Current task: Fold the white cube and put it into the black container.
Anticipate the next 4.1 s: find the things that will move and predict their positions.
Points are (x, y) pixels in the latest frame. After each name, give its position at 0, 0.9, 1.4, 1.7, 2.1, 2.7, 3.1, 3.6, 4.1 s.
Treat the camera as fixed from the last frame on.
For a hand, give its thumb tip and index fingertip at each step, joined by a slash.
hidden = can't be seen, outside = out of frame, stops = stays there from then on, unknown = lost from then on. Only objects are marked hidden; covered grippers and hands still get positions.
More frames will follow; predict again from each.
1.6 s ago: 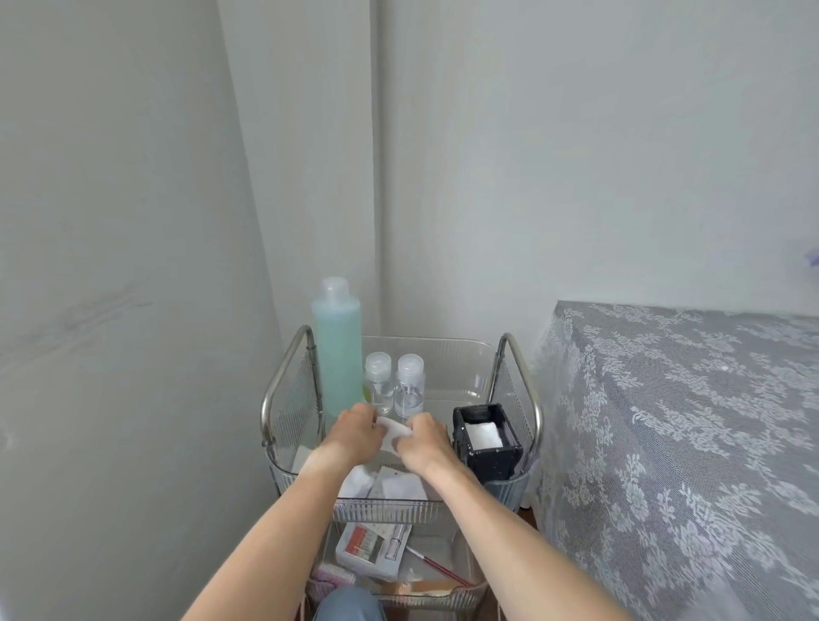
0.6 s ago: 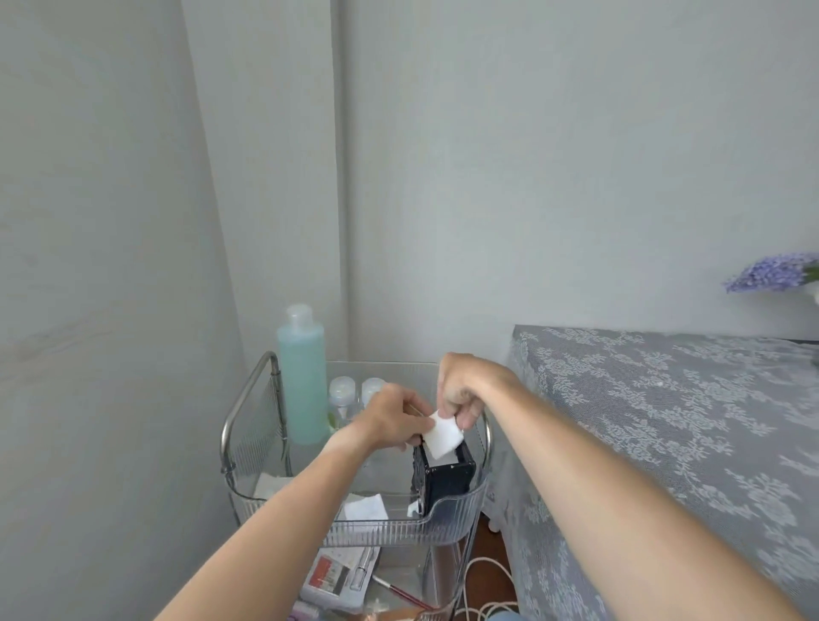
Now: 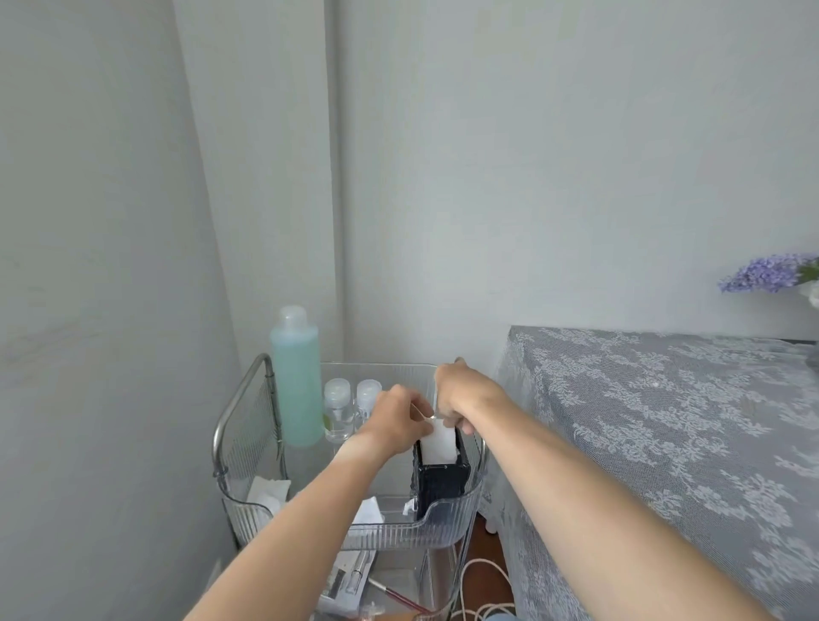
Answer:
white cotton pad: (369, 513) (369, 513) (369, 513) (369, 513) (341, 507) (346, 481) (359, 433) (440, 442) (442, 451)
left hand: (426, 425)/(427, 418) (416, 425)/(425, 429) (353, 504)/(350, 488) (351, 519)/(337, 489) (329, 495)/(328, 481) (333, 466)/(332, 473) (344, 420)/(351, 424) (419, 427)/(422, 431) (424, 436)/(422, 418)
right hand: (459, 408)/(454, 388) (445, 422)/(436, 411) (387, 414)/(392, 388) (358, 454)/(365, 411) (359, 487)/(372, 436) (380, 475)/(363, 468) (380, 419)/(366, 415) (470, 415)/(455, 407) (460, 417)/(448, 412)

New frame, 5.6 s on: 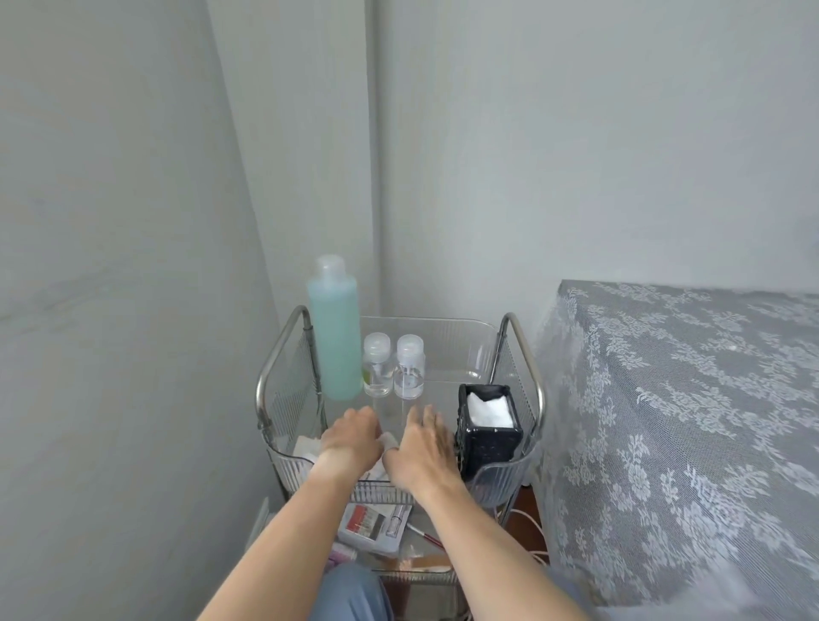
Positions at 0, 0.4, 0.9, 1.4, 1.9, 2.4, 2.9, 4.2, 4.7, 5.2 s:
white cotton pad: (385, 449) (379, 459) (383, 456) (388, 436) (381, 406) (467, 383) (489, 412) stops
left hand: (375, 436)/(372, 426) (365, 437)/(369, 430) (371, 433)/(369, 431) (364, 426)/(374, 417) (377, 384)/(379, 382) (462, 361)/(461, 365) (481, 390)/(488, 393) (374, 403)/(366, 376) (378, 443)/(364, 425) (371, 444)/(367, 424)
right hand: (388, 437)/(422, 399) (390, 451)/(401, 400) (388, 449)/(401, 406) (399, 444)/(398, 434) (400, 416)/(398, 432) (487, 370)/(486, 369) (512, 389)/(503, 376) (405, 419)/(404, 384) (394, 426)/(421, 387) (396, 425)/(426, 391)

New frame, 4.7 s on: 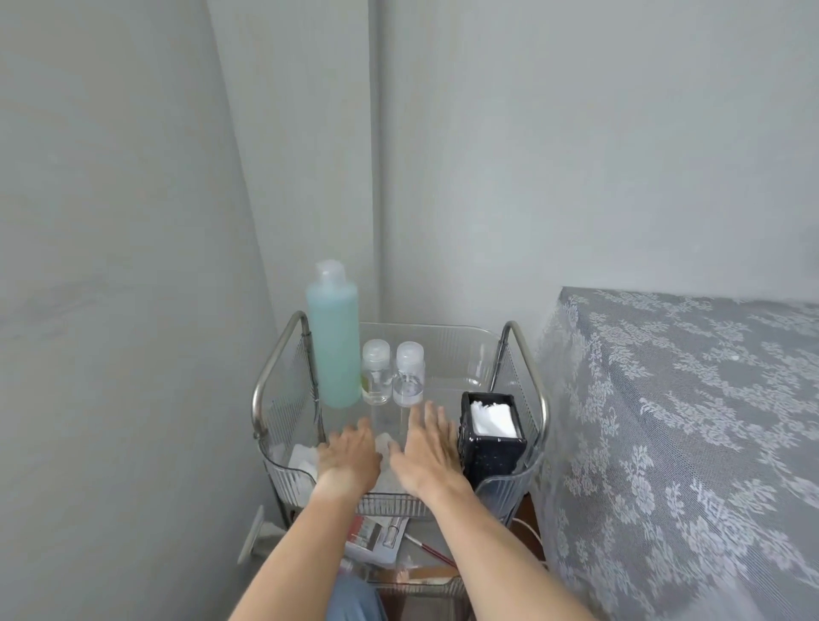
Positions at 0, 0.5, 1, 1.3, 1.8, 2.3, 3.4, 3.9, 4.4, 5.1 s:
white cotton pad: (383, 455) (384, 459) (382, 462) (383, 455) (382, 404) (418, 387) (492, 420) (487, 422) (481, 422) (490, 424)
white cotton pad: (303, 461) (303, 461) (303, 461) (303, 461) (303, 461) (303, 461) (303, 461) (303, 461) (303, 461) (323, 477)
left hand: (378, 454)/(363, 435) (370, 455)/(366, 434) (363, 460)/(362, 437) (376, 444)/(366, 442) (363, 397)/(372, 387) (400, 371)/(410, 369) (478, 396)/(474, 381) (484, 424)/(474, 388) (472, 389)/(467, 392) (320, 467)/(322, 433)
right hand: (394, 436)/(421, 396) (396, 435)/(427, 400) (391, 442)/(419, 403) (389, 442)/(419, 404) (410, 432)/(404, 390) (455, 373)/(440, 379) (509, 393)/(500, 380) (512, 397)/(499, 382) (512, 396)/(497, 386) (378, 445)/(403, 397)

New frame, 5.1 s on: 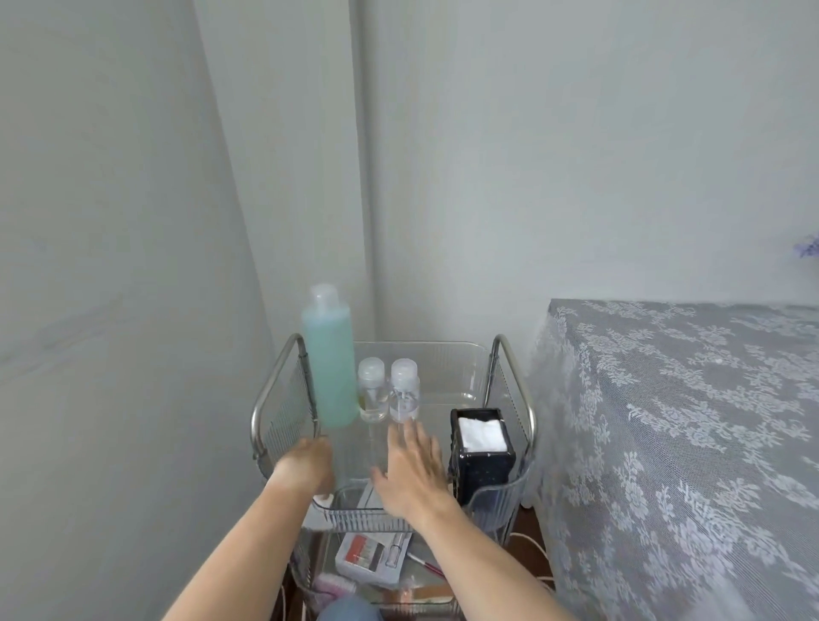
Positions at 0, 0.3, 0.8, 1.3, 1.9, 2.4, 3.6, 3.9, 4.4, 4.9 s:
white cotton pad: (321, 494) (363, 482) (386, 472) (380, 472) (384, 460) (397, 421) (480, 424) (481, 420) (483, 436) (471, 437)
left hand: (319, 485)/(320, 451) (354, 483)/(350, 464) (365, 477)/(364, 464) (358, 460)/(348, 457) (357, 456)/(362, 439) (387, 420)/(383, 416) (465, 406)/(470, 398) (467, 395)/(471, 396) (471, 410)/(471, 398) (464, 433)/(470, 424)
right hand: (375, 460)/(398, 412) (385, 469)/(406, 419) (395, 471)/(400, 469) (407, 493)/(402, 487) (403, 464)/(400, 469) (406, 433)/(404, 420) (505, 416)/(509, 406) (515, 405)/(507, 400) (505, 415)/(501, 404) (485, 425)/(490, 425)

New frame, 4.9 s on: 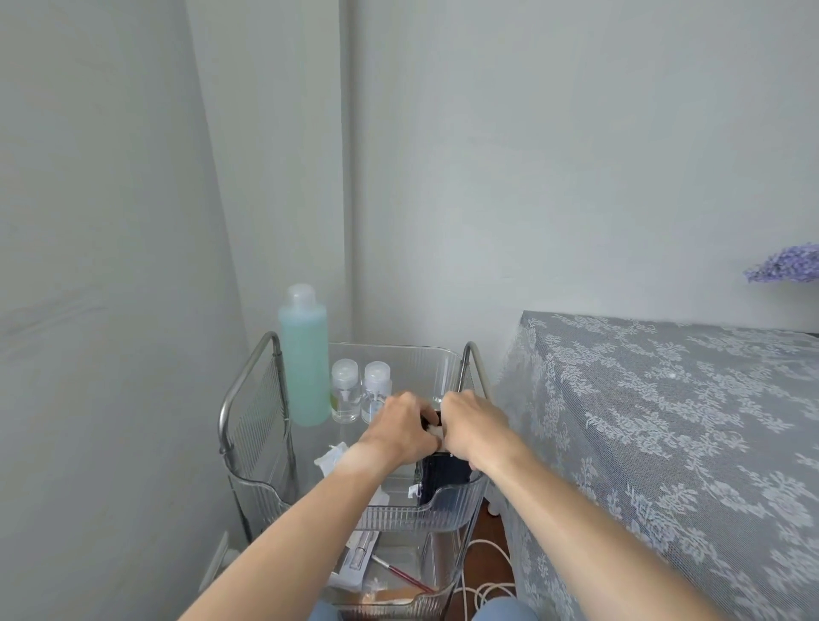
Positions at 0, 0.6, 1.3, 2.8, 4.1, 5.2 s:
white cotton pad: (354, 481) (354, 481) (355, 478) (364, 417) (450, 438) (433, 436)
left hand: (430, 434)/(437, 426) (362, 405)/(354, 382) (327, 454)/(333, 408) (356, 422)/(359, 391) (433, 407)/(434, 400) (392, 401)/(399, 399)
right hand: (451, 428)/(454, 427) (383, 408)/(379, 391) (370, 488)/(375, 464) (382, 421)/(371, 414) (481, 405)/(468, 406) (443, 410)/(446, 412)

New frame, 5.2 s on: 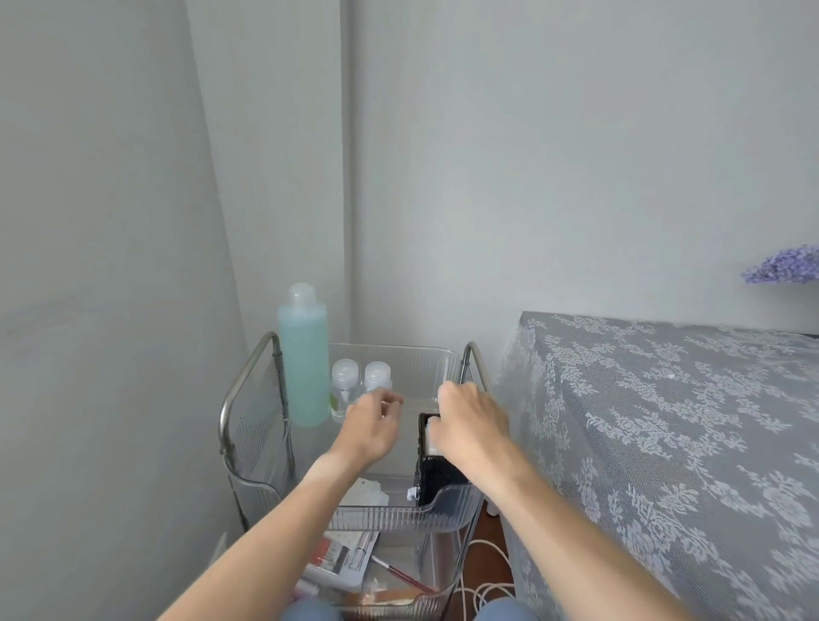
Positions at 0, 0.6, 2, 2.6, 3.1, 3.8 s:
white cotton pad: (346, 454) (346, 454) (343, 470) (336, 420) (395, 416) (446, 433)
left hand: (392, 402)/(400, 400) (328, 467)/(325, 425) (332, 478)/(337, 460) (367, 443)/(350, 419) (383, 404)/(384, 396) (431, 420)/(440, 407)
right hand: (444, 411)/(448, 412) (359, 468)/(371, 414) (359, 472)/(383, 430) (357, 418)/(351, 419) (409, 404)/(406, 406) (470, 421)/(458, 415)

